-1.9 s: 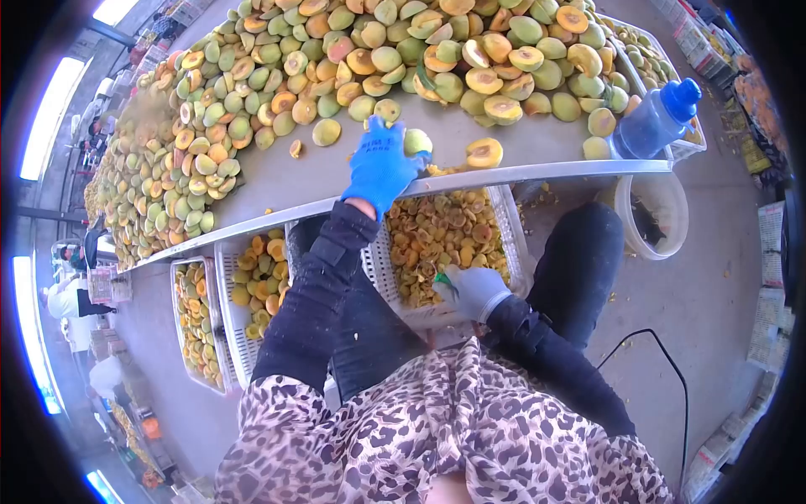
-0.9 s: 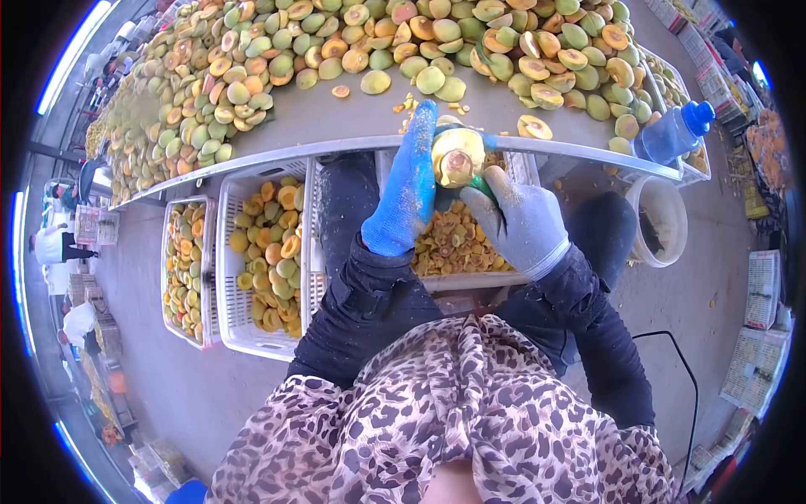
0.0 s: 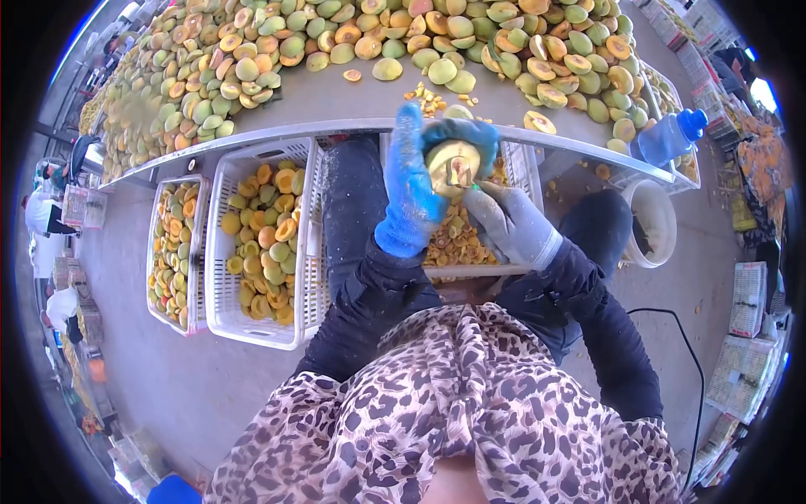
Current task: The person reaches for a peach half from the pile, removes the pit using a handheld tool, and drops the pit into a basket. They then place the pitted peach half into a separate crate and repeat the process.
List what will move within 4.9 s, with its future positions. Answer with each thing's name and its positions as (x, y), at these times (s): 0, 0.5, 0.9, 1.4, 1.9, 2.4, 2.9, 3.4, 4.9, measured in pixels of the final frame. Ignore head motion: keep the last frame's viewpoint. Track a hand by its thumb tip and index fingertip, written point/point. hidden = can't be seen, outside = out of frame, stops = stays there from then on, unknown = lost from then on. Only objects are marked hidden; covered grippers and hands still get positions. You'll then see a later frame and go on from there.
green-handled pitting tool: (471, 186) (473, 217) (477, 234) (491, 201) (476, 175) (460, 234) (496, 168) (475, 166) (491, 221)
pale green peach half: (452, 168) (454, 179) (470, 188) (419, 156) (439, 204) hidden hidden hidden hidden
pale green peach half: (458, 113) (458, 113) (458, 113) (458, 113) (458, 113) (457, 104) (455, 91) (460, 144) (445, 147)
left hand: (413, 122)/(444, 121) (420, 125)/(482, 147) (467, 159)/(478, 130) (398, 126)/(428, 126) (429, 163)/(431, 170) (468, 114)/(448, 103) (440, 60)/(472, 70) (407, 104)/(465, 111) (430, 106)/(466, 114)
right hand: (463, 200)/(468, 214) (472, 201)/(466, 236) (474, 210)/(483, 255) (478, 203)/(501, 207) (472, 178)/(490, 184) (455, 236)/(472, 240) (495, 170)/(493, 183) (472, 172)/(473, 177) (485, 204)/(479, 240)

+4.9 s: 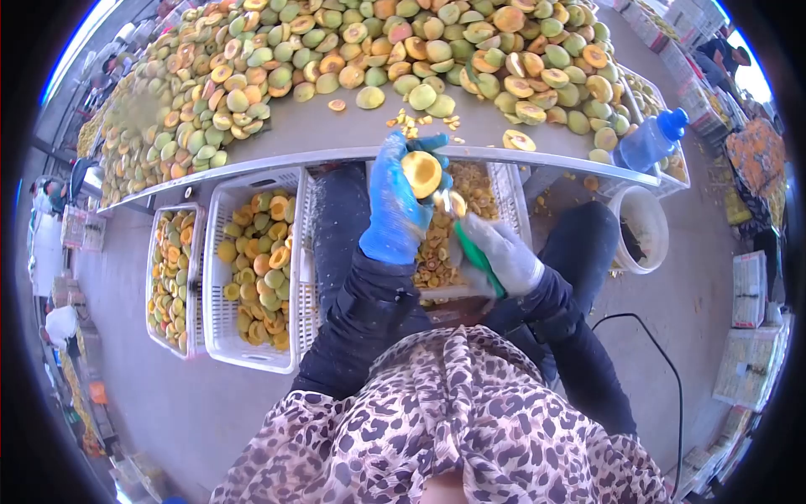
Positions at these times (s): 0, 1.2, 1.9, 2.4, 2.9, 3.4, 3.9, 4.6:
green-handled pitting tool: (467, 242) (446, 233) (455, 179) (429, 213) (450, 236) (454, 194) (479, 205) (470, 212)
pale green peach half: (423, 96) (423, 96) (433, 162) (417, 189) (425, 189) (421, 200) (335, 229) hidden
left hand: (403, 135)/(439, 139) (437, 95)/(428, 71) (441, 134)/(445, 129) (370, 157)/(417, 153) (390, 144)/(441, 164) (392, 174)/(402, 167) (332, 212)/(315, 194) (461, 92)/(447, 90)
right hand: (460, 226)/(457, 260) (441, 238)/(454, 236) (447, 188)/(465, 184) (428, 210)/(421, 227) (449, 214)/(456, 265) (449, 199)/(472, 202) (474, 206)/(493, 215) (468, 216)/(479, 219)

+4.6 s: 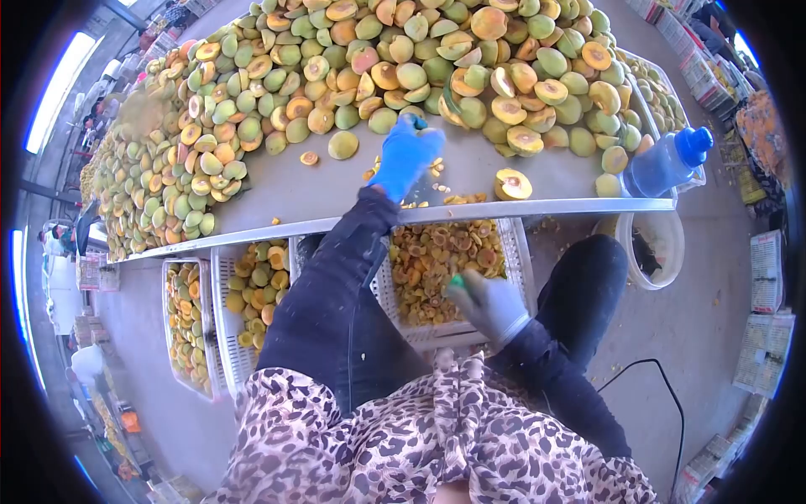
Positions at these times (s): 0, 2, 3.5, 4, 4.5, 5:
green-handled pitting tool: (457, 281) (484, 282) (456, 350) (446, 369) (467, 292) (484, 266)
yellow peach half: (513, 185) (513, 185) (426, 318) (428, 342) (400, 277) (355, 337)
left hand: (439, 133)/(424, 129) (280, 288)/(271, 289) (410, 306)/(426, 281) (414, 301)/(444, 320) (366, 259)/(383, 243) (326, 313)/(328, 317)
right hand: (454, 288)/(467, 286) (478, 284)/(496, 287) (444, 326)/(452, 354) (441, 338)/(448, 386) (452, 297)/(468, 307) (471, 267)/(490, 268)

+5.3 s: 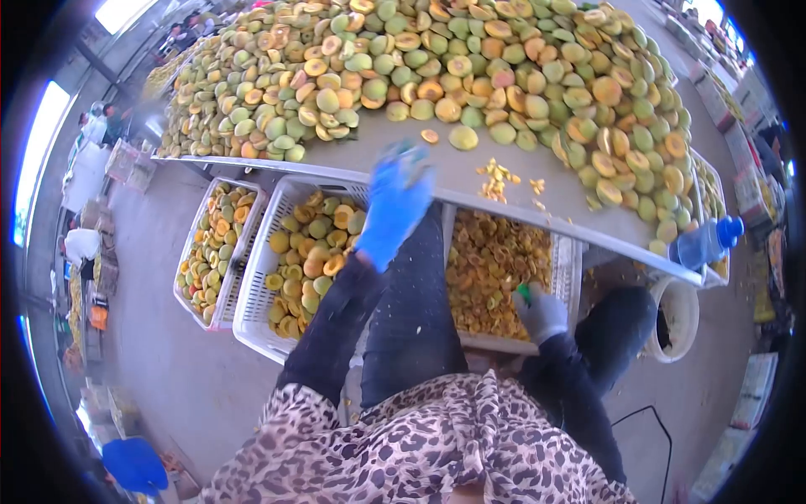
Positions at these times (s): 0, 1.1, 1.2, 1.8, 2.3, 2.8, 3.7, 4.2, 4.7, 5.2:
green-handled pitting tool: (523, 291) (518, 261) (519, 289) (535, 308) (544, 269) (560, 295) (530, 284) (552, 237) (536, 269) (537, 319)
yellow-green peach half: (463, 137) (513, 234) (511, 243) (524, 256) (505, 256) hidden hidden hidden hidden hidden
pale green peach half: hidden (509, 142) (509, 142) (509, 142) (509, 142) (509, 142) (533, 144) (549, 217) (535, 252) (534, 275)
left hand: (427, 176)/(422, 149) (481, 178)/(529, 206) (481, 182)/(531, 214) (498, 212)/(531, 226) (488, 219)/(511, 225) (374, 222)/(364, 223) (532, 126)/(533, 123) (532, 177)/(562, 186) (534, 199)/(567, 236) (546, 241)/(557, 243)
right hand: (516, 294)/(529, 293) (520, 264)/(513, 271) (520, 270)/(508, 290) (542, 282)/(532, 330) (534, 274)/(550, 280) (551, 289)/(559, 297) (529, 289)/(539, 290) (551, 246)/(539, 249) (537, 277)/(525, 290) (540, 293)/(533, 335)

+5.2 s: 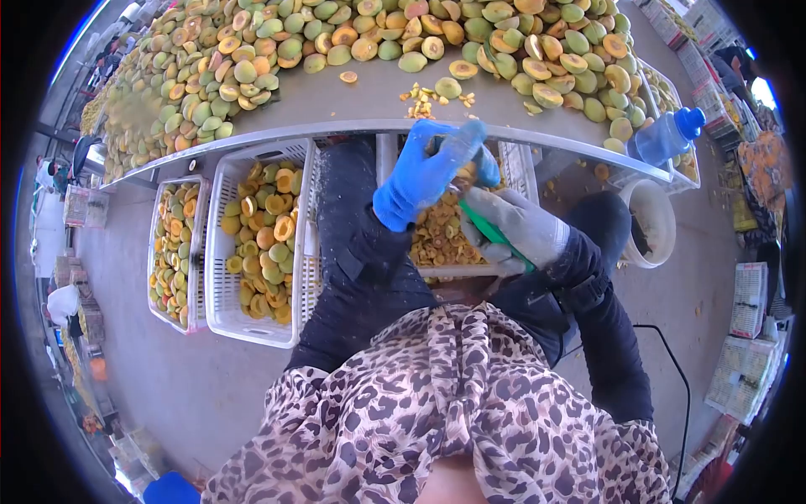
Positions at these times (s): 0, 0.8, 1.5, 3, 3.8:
green-handled pitting tool: (479, 220) (476, 177) (472, 210) (480, 211) (486, 167)
pale green peach half: (465, 174) (438, 147) hidden hidden hidden
small green peach half: (448, 88) (448, 88) (457, 86) (458, 144) (442, 157)
left hand: (468, 134)/(485, 137) (433, 137)/(435, 118) (461, 97)/(459, 75) (424, 108)/(483, 127) (421, 128)/(431, 124)
right hand: (475, 190)/(479, 240) (464, 184)/(482, 195) (468, 214)/(483, 216) (478, 173)/(466, 211) (477, 171)/(490, 182)

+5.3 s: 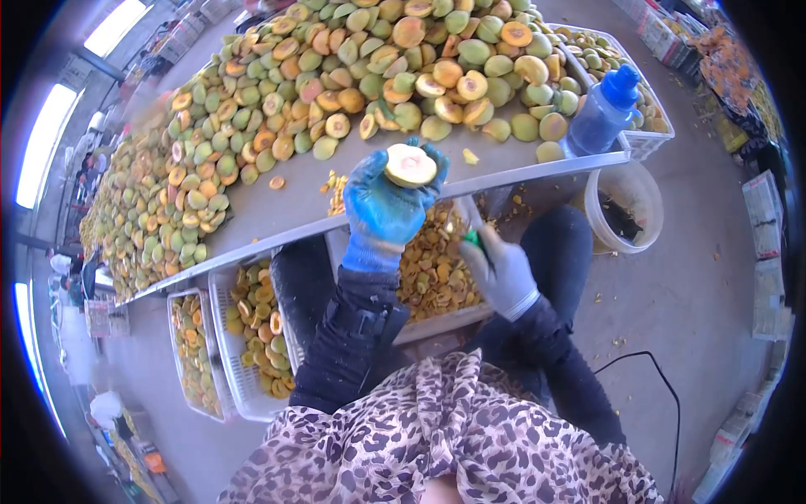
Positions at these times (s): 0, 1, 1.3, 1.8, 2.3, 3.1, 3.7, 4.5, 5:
green-handled pitting tool: (471, 238) (367, 288) (369, 295) (377, 325) (390, 274) (484, 105) (447, 122) (346, 241) (354, 291)
large yellow-green peach half: (409, 165) (341, 280) (344, 286) (348, 290) (327, 256) hidden hidden hidden hidden
large yellow peach half: hidden hidden hidden hidden hidden (439, 113) (412, 144) (327, 226) (340, 275)
left hand: (387, 155)/(412, 140) (284, 265)/(343, 240) (301, 258)/(345, 247) (312, 266)/(349, 264) (290, 240)/(315, 228) (239, 278)/(242, 275) (330, 202)/(348, 190) (305, 226)/(317, 208) (314, 260)/(318, 228)
right hand: (462, 248)/(471, 241) (367, 298)/(374, 300) (367, 306)/(385, 315) (365, 308)/(398, 347) (384, 276)/(409, 289) (468, 115)/(486, 111) (435, 135)/(445, 117) (339, 252)/(355, 235) (346, 306)/(366, 295)

